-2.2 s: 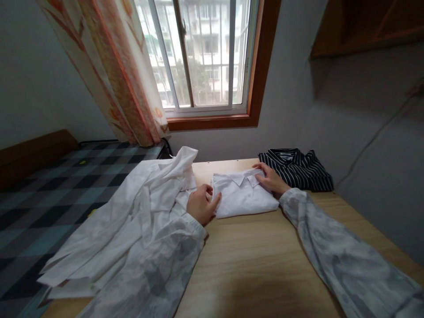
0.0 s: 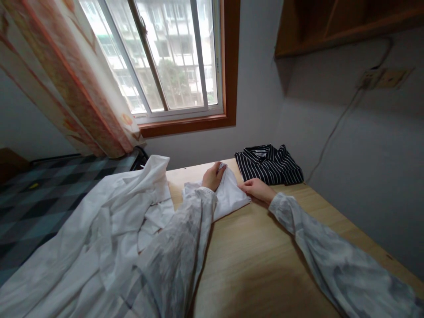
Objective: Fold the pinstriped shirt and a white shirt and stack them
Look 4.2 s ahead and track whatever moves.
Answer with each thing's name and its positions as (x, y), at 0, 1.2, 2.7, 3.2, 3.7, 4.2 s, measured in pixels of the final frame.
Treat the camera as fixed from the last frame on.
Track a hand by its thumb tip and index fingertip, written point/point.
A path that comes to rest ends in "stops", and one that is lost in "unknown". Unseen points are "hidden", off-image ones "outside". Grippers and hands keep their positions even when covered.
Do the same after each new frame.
folded white collared shirt: (224, 195) (225, 194) (221, 205) (216, 206) (216, 208) (219, 208)
left hand: (225, 167)/(224, 169) (223, 165)/(222, 166) (217, 175)/(208, 178) (222, 214)/(220, 194) (203, 214)/(196, 195) (218, 226)/(217, 201)

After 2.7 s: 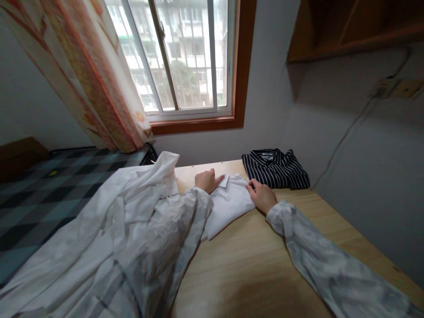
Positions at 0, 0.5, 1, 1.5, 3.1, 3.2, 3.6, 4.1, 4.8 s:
folded white collared shirt: (225, 204) (220, 204) (219, 206) (223, 207) (224, 208) (224, 208) (226, 213) (233, 214) (270, 159)
left hand: (223, 175)/(214, 176) (226, 212)/(225, 193) (208, 211)/(202, 192) (223, 223)/(222, 199) (205, 200)/(201, 200) (205, 200)/(201, 201) (204, 206)/(195, 198) (210, 208)/(200, 207) (246, 157)/(238, 160)
right hand: (247, 186)/(248, 188) (230, 195)/(223, 180) (230, 193)/(231, 178) (231, 198)/(233, 180) (245, 198)/(250, 189) (245, 198)/(251, 189) (246, 205)/(251, 194) (254, 201)/(257, 188) (288, 153)/(293, 141)

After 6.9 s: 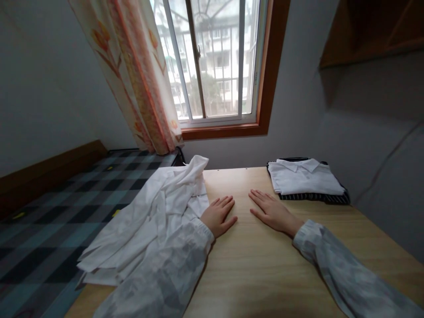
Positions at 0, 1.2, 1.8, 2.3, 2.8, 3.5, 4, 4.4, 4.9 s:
loose white button-up shirt: (159, 215) (170, 222) (167, 211) (177, 219) (198, 226) (234, 234) (233, 235) (253, 235) (252, 239)
left hand: (237, 218)/(237, 201) (179, 186)/(175, 188) (217, 200)/(217, 204) (194, 191)/(193, 182) unknown
right hand: (252, 208)/(248, 194) (254, 210)/(248, 195) (253, 210)/(248, 195) (223, 193)/(227, 187) (241, 169)/(241, 170) (285, 174)/(283, 174) (280, 176)/(277, 175) (292, 157)/(290, 156) (272, 185)/(275, 179)

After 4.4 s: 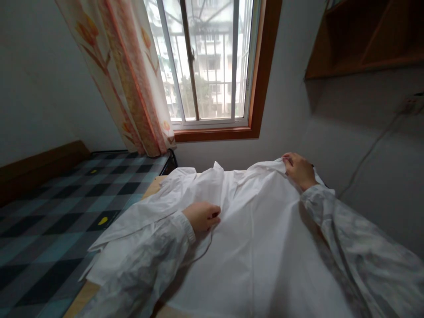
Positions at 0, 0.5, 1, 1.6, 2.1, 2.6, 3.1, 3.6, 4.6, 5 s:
left hand: (218, 220)/(212, 223) (224, 195)/(216, 181) (226, 192)/(217, 185) (236, 191)/(232, 180) (234, 193)/(237, 186) (236, 187)/(238, 187) (236, 191)/(240, 187) (238, 194)/(242, 194) (240, 184)/(237, 188) (240, 184)/(238, 189)
right hand: (283, 161)/(281, 160) (266, 187)/(268, 182) (253, 190)/(253, 183) (250, 179)/(251, 177) (246, 192)/(242, 178) (248, 185)/(245, 184) (248, 191)/(244, 190) (245, 196)/(243, 195) (239, 185)/(241, 187) (239, 185)/(242, 188)

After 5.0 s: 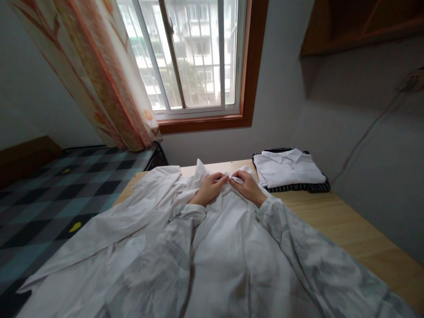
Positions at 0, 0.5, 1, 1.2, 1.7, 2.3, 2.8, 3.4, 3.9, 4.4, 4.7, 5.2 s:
loose white button-up shirt: (236, 240) (235, 240) (235, 239) (235, 239) (235, 240) (235, 239) (236, 240) (237, 240) (239, 248) (239, 249) (237, 246) (236, 245)
left hand: (230, 177)/(228, 183) (229, 185)/(229, 183) (230, 185)/(229, 183) (231, 185)/(229, 183) (231, 184)/(229, 182) (230, 183)/(229, 181) (229, 183)/(229, 180) (232, 182)/(232, 182) (233, 183)/(234, 185) (233, 185)/(232, 187) stops

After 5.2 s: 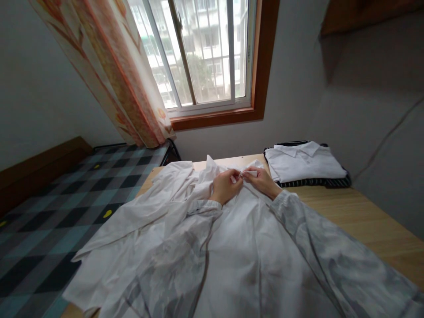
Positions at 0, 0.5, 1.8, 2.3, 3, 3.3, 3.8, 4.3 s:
loose white button-up shirt: (246, 236) (246, 236) (245, 237) (246, 241) (245, 225) stops
left hand: (240, 179)/(240, 178) (241, 176)/(240, 176) (237, 177)/(238, 176) (236, 202)/(231, 197) (231, 176)/(232, 178) (236, 184)/(237, 182) (234, 182)/(236, 178) (238, 182)/(238, 178)
right hand: (242, 173)/(242, 176) (240, 174)/(241, 175) (256, 185)/(262, 180) (262, 200)/(258, 199) (242, 174)/(242, 170) (250, 169)/(249, 173) (242, 175)/(240, 175) (241, 176)/(241, 172)

